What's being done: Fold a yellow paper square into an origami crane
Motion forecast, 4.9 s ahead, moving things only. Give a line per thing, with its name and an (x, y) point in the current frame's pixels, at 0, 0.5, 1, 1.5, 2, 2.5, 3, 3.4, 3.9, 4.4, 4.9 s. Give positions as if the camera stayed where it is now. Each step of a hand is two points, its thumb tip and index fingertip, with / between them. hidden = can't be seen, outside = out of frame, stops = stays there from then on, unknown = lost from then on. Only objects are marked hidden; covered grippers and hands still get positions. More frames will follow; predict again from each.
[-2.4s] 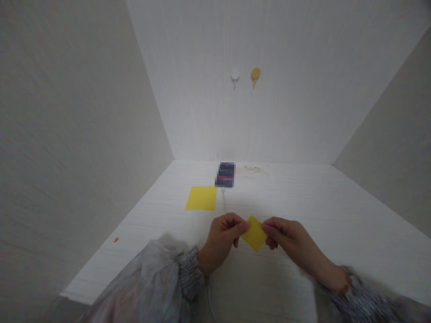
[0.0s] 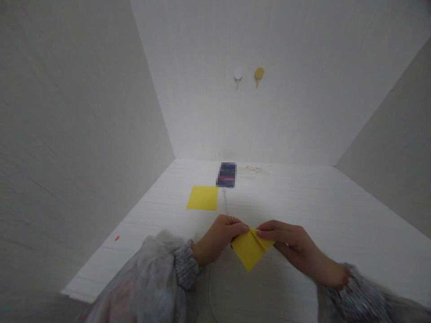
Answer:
folded yellow origami paper: (251, 249) (251, 250) (251, 252) (252, 254) (251, 249) (251, 243) (251, 244) (249, 259) (254, 238) (254, 221) (254, 238)
left hand: (248, 228)/(250, 237) (252, 228)/(251, 236) (252, 231)/(253, 237) (253, 232)/(253, 238) (252, 231)/(250, 234) (250, 227)/(248, 230) (250, 227)/(248, 231) (257, 238)/(253, 241) (252, 227)/(252, 229) (250, 219)/(252, 223) (252, 229)/(254, 234)
right hand: (270, 241)/(254, 236) (271, 243)/(254, 233) (256, 233)/(253, 237) (256, 232)/(255, 239) (261, 229)/(261, 241) (274, 222)/(276, 233) (263, 222)/(261, 231) (258, 231)/(260, 241) (262, 228)/(260, 227) (259, 248)/(249, 240) (258, 225)/(259, 226)

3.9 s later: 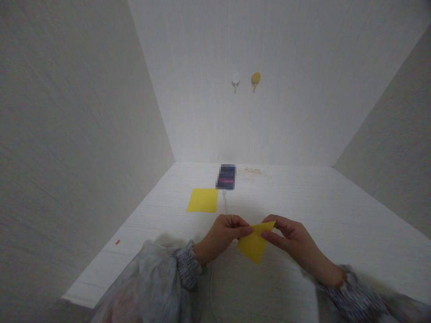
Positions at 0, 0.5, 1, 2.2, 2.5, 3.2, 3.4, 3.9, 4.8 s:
folded yellow origami paper: (255, 241) (255, 224) (255, 241) (254, 247) (253, 246) (254, 247) (254, 247) (254, 258) (250, 243)
left hand: (253, 230)/(253, 232) (251, 222)/(252, 226) (253, 232)/(255, 236) (250, 229)/(255, 239) (251, 231)/(253, 237) (251, 232)/(252, 237) (252, 232)/(252, 238) (255, 239)/(254, 245) (246, 228)/(247, 233)
right hand: (262, 231)/(260, 230) (260, 251)/(250, 243) (258, 228)/(260, 229) (272, 243)/(254, 239) (269, 243)/(254, 239) (269, 238)/(258, 238) (269, 228)/(255, 227) (254, 240)/(254, 249) (278, 220)/(277, 230)

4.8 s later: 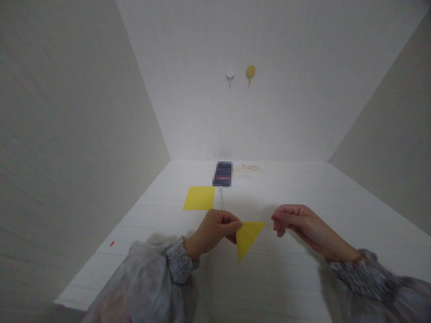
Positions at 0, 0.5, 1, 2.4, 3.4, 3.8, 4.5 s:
folded yellow origami paper: (247, 238) (248, 240) (249, 254) (249, 225) (254, 214) (249, 225) (250, 225)
left hand: (243, 223)/(244, 227) (245, 225)/(247, 231) (254, 237)/(254, 243) (245, 215)/(247, 219) (247, 211)/(245, 210) (251, 220)/(246, 218) (250, 221)/(246, 217)
right hand: (276, 213)/(275, 223) (267, 232)/(261, 229) (255, 232)/(254, 242) (253, 227)/(251, 224) (253, 216)/(257, 224) (246, 228)/(249, 225) (249, 228)/(251, 222)

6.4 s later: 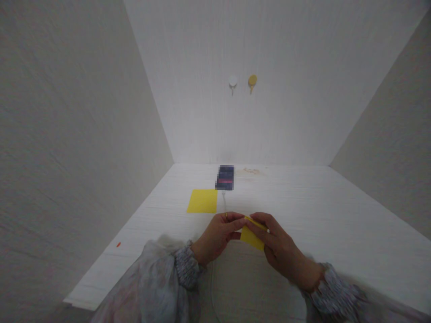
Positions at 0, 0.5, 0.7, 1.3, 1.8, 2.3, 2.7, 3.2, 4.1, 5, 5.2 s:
folded yellow origami paper: (253, 235) (259, 242) (258, 242) (257, 245) (252, 228) (253, 228) (252, 236) (252, 230) (250, 238) (242, 225) (235, 217)
left hand: (245, 220)/(249, 221) (249, 225)/(251, 226) (250, 223)/(252, 227) (250, 224)/(250, 227) (244, 213)/(245, 215) (247, 220)/(245, 219) (247, 222)/(245, 224) (250, 226)/(247, 224) (249, 227)/(245, 229) (240, 215)/(237, 220) (233, 208)/(230, 213)
right hand: (266, 238)/(243, 222) (258, 237)/(248, 224) (256, 233)/(249, 224) (254, 235)/(251, 229) (253, 216)/(248, 213) (252, 220)/(251, 223) (251, 222)/(250, 228) (253, 219)/(253, 225) (249, 224)/(247, 229) (246, 232)/(249, 236) (251, 234)/(253, 238)

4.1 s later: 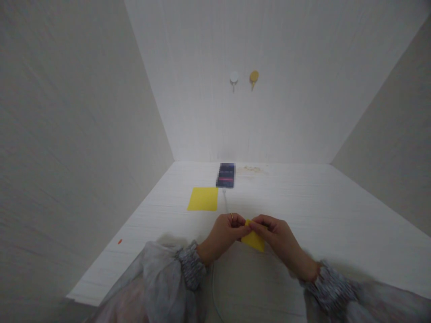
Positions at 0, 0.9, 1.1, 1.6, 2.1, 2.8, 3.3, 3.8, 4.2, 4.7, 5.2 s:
folded yellow origami paper: (253, 238) (245, 225) (238, 217) (249, 236) (249, 236) (249, 219) (251, 220) (252, 219) (249, 217) stops
left hand: (252, 227)/(248, 229) (243, 215)/(239, 220) (236, 208)/(232, 213) (248, 219)/(248, 227) (248, 218)/(250, 226) (243, 213)/(241, 209) (253, 232)/(251, 220) (245, 215)/(243, 216) (243, 216)/(242, 216) (249, 226)/(239, 222) (247, 222)/(238, 220)
right hand: (252, 224)/(250, 228) (249, 232)/(252, 236) (253, 234)/(255, 237) (253, 223)/(252, 229) (254, 223)/(254, 230) (255, 221)/(257, 207) (261, 222)/(257, 217) (258, 227)/(258, 219) (260, 223)/(260, 222) (258, 225)/(258, 226) (256, 225)/(257, 225)

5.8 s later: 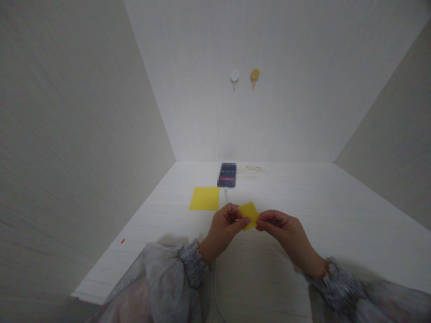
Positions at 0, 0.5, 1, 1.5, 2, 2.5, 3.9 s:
folded yellow origami paper: (249, 215) (248, 216) (248, 216) (248, 220) (251, 224) (251, 222) (248, 235)
left hand: (250, 220)/(242, 219) (248, 218)/(238, 220) (247, 217)/(237, 219) (247, 219)/(235, 212) (251, 223)/(236, 215) (251, 224)/(237, 213) (254, 228)/(243, 217)
right hand: (258, 223)/(259, 221) (258, 222)/(259, 221) (258, 223)/(264, 219) (256, 226)/(260, 217) (253, 231)/(252, 221) (260, 229)/(259, 215) (261, 240)/(257, 238)

